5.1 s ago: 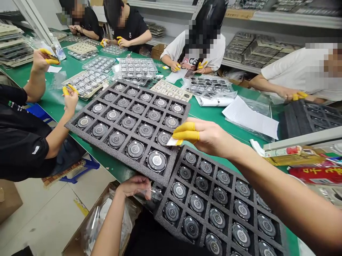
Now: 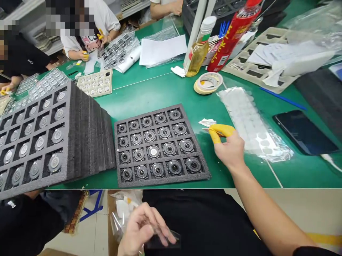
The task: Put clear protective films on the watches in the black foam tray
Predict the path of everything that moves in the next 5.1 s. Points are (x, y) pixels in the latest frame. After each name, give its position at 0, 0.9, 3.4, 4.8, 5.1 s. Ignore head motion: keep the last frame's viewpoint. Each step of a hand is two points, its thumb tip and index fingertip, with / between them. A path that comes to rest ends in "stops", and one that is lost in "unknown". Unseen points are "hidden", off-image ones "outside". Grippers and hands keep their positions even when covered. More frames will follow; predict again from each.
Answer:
small white cleaning cloth: (207, 123) (207, 123) (239, 126) (197, 154) (161, 166)
clear plastic film sheet: (165, 240) (157, 194) hidden hidden hidden
left hand: (147, 227)/(151, 226) (148, 192)/(150, 191) unknown

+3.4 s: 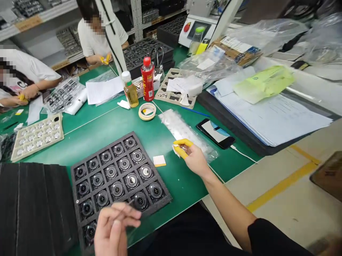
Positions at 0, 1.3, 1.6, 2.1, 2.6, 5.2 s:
small white cleaning cloth: (177, 149) (157, 187) (129, 218) (115, 253) outside hidden
right hand: (173, 146)/(173, 145) (156, 190)/(155, 182) (128, 226)/(129, 214) unknown

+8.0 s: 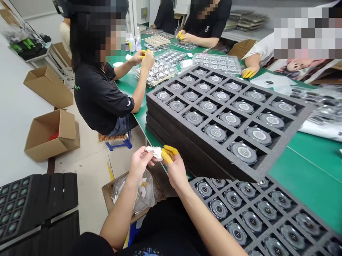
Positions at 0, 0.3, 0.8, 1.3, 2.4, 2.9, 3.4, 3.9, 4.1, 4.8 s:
small white cleaning cloth: (155, 152) (160, 158) (173, 161) (165, 160) (168, 163) (168, 166) (172, 170) (189, 63) (175, 75) (159, 88)
left hand: (156, 150)/(154, 153) (160, 154)/(156, 158) (166, 164)/(173, 165) (159, 161)/(162, 161) (167, 167)/(164, 166) (167, 168)/(164, 168) (157, 158)/(156, 154) (145, 120)/(150, 117) (145, 122)/(151, 118) (146, 122)/(152, 120)
right hand: (161, 151)/(163, 148) (165, 162)/(164, 162) (180, 160)/(175, 159) (165, 161)/(166, 160) (167, 167)/(167, 164) (171, 169)/(167, 158) (169, 175)/(169, 173) (173, 73)/(181, 69) (163, 49)/(161, 68) (154, 75)/(157, 85)

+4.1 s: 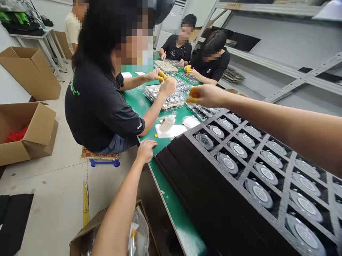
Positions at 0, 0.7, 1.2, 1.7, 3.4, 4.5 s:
small white cleaning cloth: (221, 114) (173, 114) (171, 115) (172, 116) outside outside
right hand: (206, 78)/(194, 97) (172, 99)/(171, 109) (170, 115)/(174, 115) (169, 115)/(174, 115) outside outside

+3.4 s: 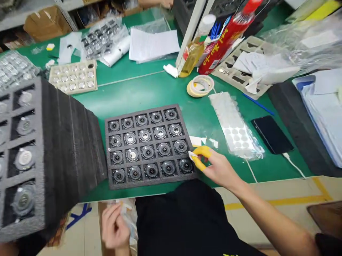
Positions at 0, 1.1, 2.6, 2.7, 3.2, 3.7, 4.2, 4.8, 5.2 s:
small white cleaning cloth: (191, 154) (190, 162) (190, 164) (186, 164) (190, 166) (185, 159) (182, 164) (184, 161) (167, 169)
right hand: (195, 155)/(193, 155) (192, 165)/(188, 166) (192, 164)/(191, 167) (191, 165)/(190, 167) (190, 165)/(189, 167) (189, 164)/(188, 165) (188, 166)/(188, 170) (189, 166)/(189, 169) (174, 170)/(175, 172)

